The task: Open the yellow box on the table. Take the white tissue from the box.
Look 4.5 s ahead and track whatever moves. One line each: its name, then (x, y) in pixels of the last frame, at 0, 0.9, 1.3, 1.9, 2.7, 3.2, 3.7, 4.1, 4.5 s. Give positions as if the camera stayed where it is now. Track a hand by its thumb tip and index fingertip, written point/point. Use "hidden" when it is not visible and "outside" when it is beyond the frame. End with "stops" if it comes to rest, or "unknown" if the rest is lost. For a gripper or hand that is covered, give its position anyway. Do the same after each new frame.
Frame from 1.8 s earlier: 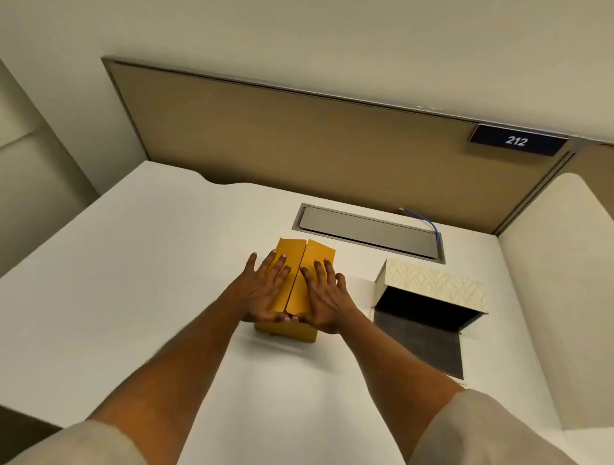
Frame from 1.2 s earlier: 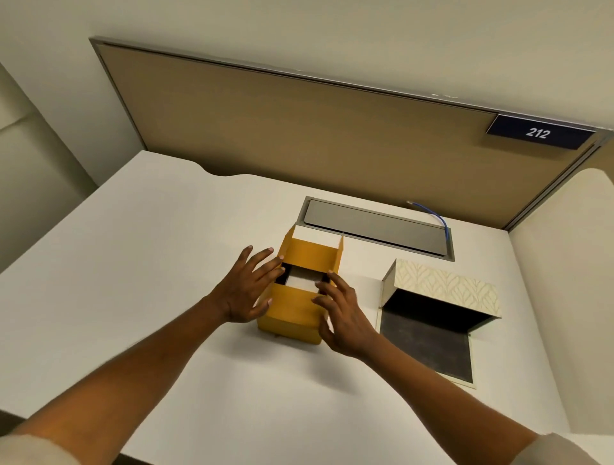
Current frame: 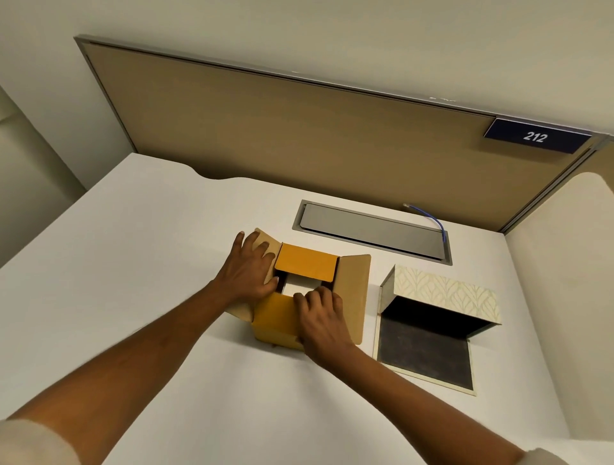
white tissue stack: (299, 288) (299, 288) (299, 288) (299, 288) (294, 293) (292, 290) (289, 291) (297, 271) (325, 259)
left hand: (277, 278)/(267, 257) (280, 287)/(268, 252) (277, 294)/(265, 260) (298, 302)/(291, 261) (294, 308)/(285, 264) (294, 308)/(284, 262) (294, 305)/(284, 261) (310, 295)/(289, 241) (330, 302)/(311, 238)
right hand: (298, 343)/(300, 301) (293, 296)/(304, 292) (299, 264)/(311, 262) (315, 245)/(311, 241) (296, 282)/(314, 290) (296, 281)/(302, 286) (294, 275)/(305, 282) (304, 257)/(314, 263) (334, 257)/(342, 257)

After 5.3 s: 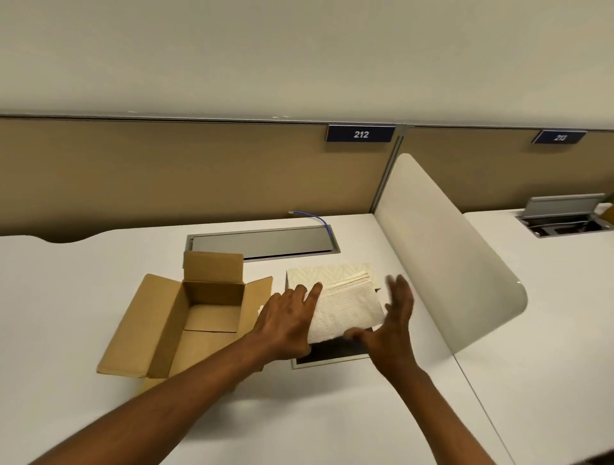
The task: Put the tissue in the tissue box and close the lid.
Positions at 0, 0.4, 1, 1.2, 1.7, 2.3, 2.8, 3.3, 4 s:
white tissue stack: (326, 310) (344, 327) (346, 325) (345, 323) (346, 320) (344, 322) (352, 318) (358, 320) (358, 320)
left hand: (312, 344)/(317, 282) (326, 357)/(338, 304) (329, 353)/(340, 306) (327, 353)/(335, 305) (337, 356)/(332, 298) (310, 351)/(322, 304) (345, 345)/(327, 297) (325, 280)/(311, 256) (326, 305)/(313, 279)
right hand: (341, 326)/(382, 273) (357, 350)/(358, 316) (363, 353)/(358, 324) (362, 350)/(355, 325) (350, 353)/(353, 321) (353, 358)/(354, 324) (345, 346)/(356, 315) (339, 288)/(344, 261) (347, 308)/(351, 281)

